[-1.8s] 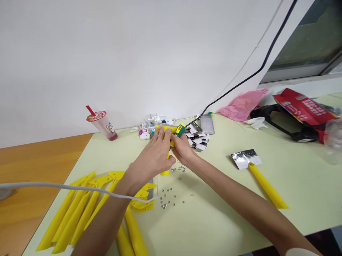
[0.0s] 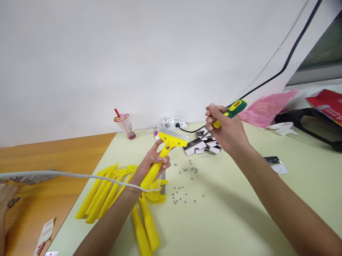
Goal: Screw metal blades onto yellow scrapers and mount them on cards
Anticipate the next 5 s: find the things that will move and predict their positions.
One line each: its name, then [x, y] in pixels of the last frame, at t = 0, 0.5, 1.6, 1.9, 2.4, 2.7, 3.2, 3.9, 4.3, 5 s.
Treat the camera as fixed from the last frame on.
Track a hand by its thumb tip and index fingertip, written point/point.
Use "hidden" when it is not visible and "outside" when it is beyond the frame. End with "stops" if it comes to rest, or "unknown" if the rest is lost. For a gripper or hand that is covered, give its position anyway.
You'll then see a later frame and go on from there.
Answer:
yellow scraper with metal blade: [161, 156] [166, 173] [167, 179] [167, 179] [165, 176] [166, 175] [166, 177] [164, 176] [164, 175] [162, 179]
green and yellow screwdriver: [227, 116] [182, 148] [183, 147] [184, 148] [186, 138] [178, 138] [187, 132] [189, 148] [189, 149] [179, 141]
left hand: [165, 159]/[165, 139] [169, 173]/[172, 157] [170, 178]/[173, 163] [170, 180]/[174, 164] [168, 176]/[173, 160] [169, 174]/[171, 159] [169, 176]/[173, 160] [165, 176]/[172, 159] [164, 175]/[171, 159] [165, 176]/[168, 162]
right hand: [208, 104]/[209, 111] [171, 151]/[172, 154] [172, 161]/[181, 156] [174, 164]/[184, 151] [174, 142]/[179, 137] [177, 136]/[178, 133] [183, 132]/[182, 115] [172, 155]/[183, 153] [173, 158]/[183, 155] [175, 141]/[179, 127]

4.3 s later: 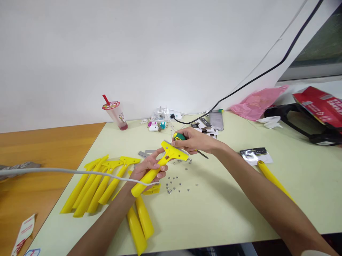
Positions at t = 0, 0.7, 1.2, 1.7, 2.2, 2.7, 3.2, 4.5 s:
yellow scraper with metal blade: [159, 166] [156, 170] [156, 170] [156, 171] [156, 171] [156, 172] [157, 173] [155, 171]
green and yellow screwdriver: [185, 139] [177, 130] [176, 130] [178, 128] [177, 129] [168, 139] [172, 134] [177, 135]
right hand: [169, 148]/[179, 145] [174, 129]/[177, 114] [170, 133]/[174, 118] [175, 126]/[178, 113] [169, 135]/[174, 117] [164, 147]/[156, 131] [165, 144]/[162, 125] [168, 144]/[165, 135]

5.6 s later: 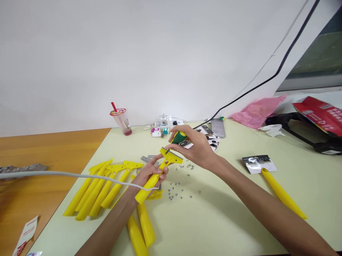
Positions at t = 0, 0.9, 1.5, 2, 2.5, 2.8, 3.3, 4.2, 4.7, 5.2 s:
yellow scraper with metal blade: [157, 175] [155, 169] [146, 169] [146, 170] [146, 171] [147, 171] [147, 172] [148, 173] [153, 170] [153, 169]
green and yellow screwdriver: [177, 139] [186, 135] [226, 133] [226, 127] [229, 132] [224, 133] [226, 132] [228, 128] [219, 134] [202, 153]
left hand: [162, 171]/[162, 155] [159, 165]/[157, 151] [148, 170]/[149, 147] [148, 171]/[149, 145] [148, 170]/[147, 143] [149, 173]/[151, 147] [150, 174]/[151, 151] [152, 174]/[153, 150] [157, 167]/[156, 150] [156, 169]/[157, 147]
right hand: [168, 145]/[170, 133] [177, 142]/[176, 125] [225, 139]/[225, 138] [223, 132]/[222, 133] [227, 137]/[230, 137] [224, 139]/[226, 140] [225, 139]/[226, 138] [223, 134]/[228, 133] [209, 136]/[216, 135] [199, 166]/[199, 159]

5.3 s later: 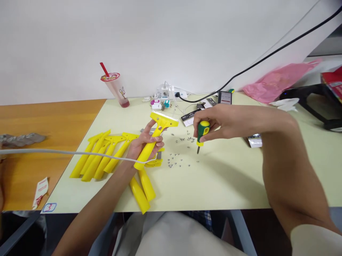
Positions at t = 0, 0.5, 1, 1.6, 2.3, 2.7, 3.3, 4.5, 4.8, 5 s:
green and yellow screwdriver: [202, 132] [197, 137] [193, 128] [204, 111] [201, 98] [196, 102] [198, 99] [196, 97] [194, 101] [193, 104]
right hand: [200, 142]/[199, 135] [195, 146]/[195, 140] [190, 135]/[190, 130] [199, 119]/[197, 111] [197, 112]/[197, 96] [192, 111]/[192, 101] [194, 108]/[195, 96] [192, 106]/[195, 92] [187, 113]/[189, 98] [182, 116]/[184, 102]

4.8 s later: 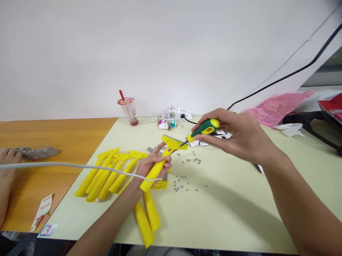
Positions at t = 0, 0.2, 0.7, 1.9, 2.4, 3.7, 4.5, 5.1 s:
yellow scraper with metal blade: [161, 162] [162, 161] [162, 162] [157, 158] stops
green and yellow screwdriver: [203, 130] [201, 132] [185, 134] [179, 126] [183, 126] [183, 126] [182, 128] [180, 128]
left hand: [165, 159]/[165, 141] [164, 158]/[165, 140] [166, 158]/[164, 142] [160, 155]/[157, 138] stops
right hand: [196, 140]/[198, 126] [192, 143]/[193, 130] [182, 143]/[169, 120] [178, 132]/[165, 118] [177, 133]/[169, 118] [177, 132]/[172, 120] [173, 135]/[177, 126] [178, 134]/[173, 127]

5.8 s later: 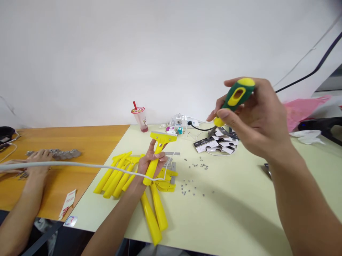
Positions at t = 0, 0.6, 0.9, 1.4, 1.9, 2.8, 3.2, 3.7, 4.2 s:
yellow scraper with metal blade: [157, 156] [156, 156] [160, 156] [169, 149] [167, 104] [156, 113] [139, 99] [150, 96] [154, 93]
green and yellow screwdriver: [233, 101] [273, 99] [294, 98] [235, 145] [213, 135] [219, 119] [202, 124] [195, 128] [198, 128]
cardboard hang card: hidden hidden hidden [205, 148] [198, 148] [188, 108] [152, 92] [165, 105] [170, 103]
left hand: [159, 156]/[157, 139] [159, 155]/[156, 137] [163, 157]/[159, 139] [174, 158]/[176, 141] [171, 122]/[173, 94] [166, 97]/[162, 93] [138, 87]/[136, 89] [142, 86]/[140, 92] [141, 87]/[142, 92]

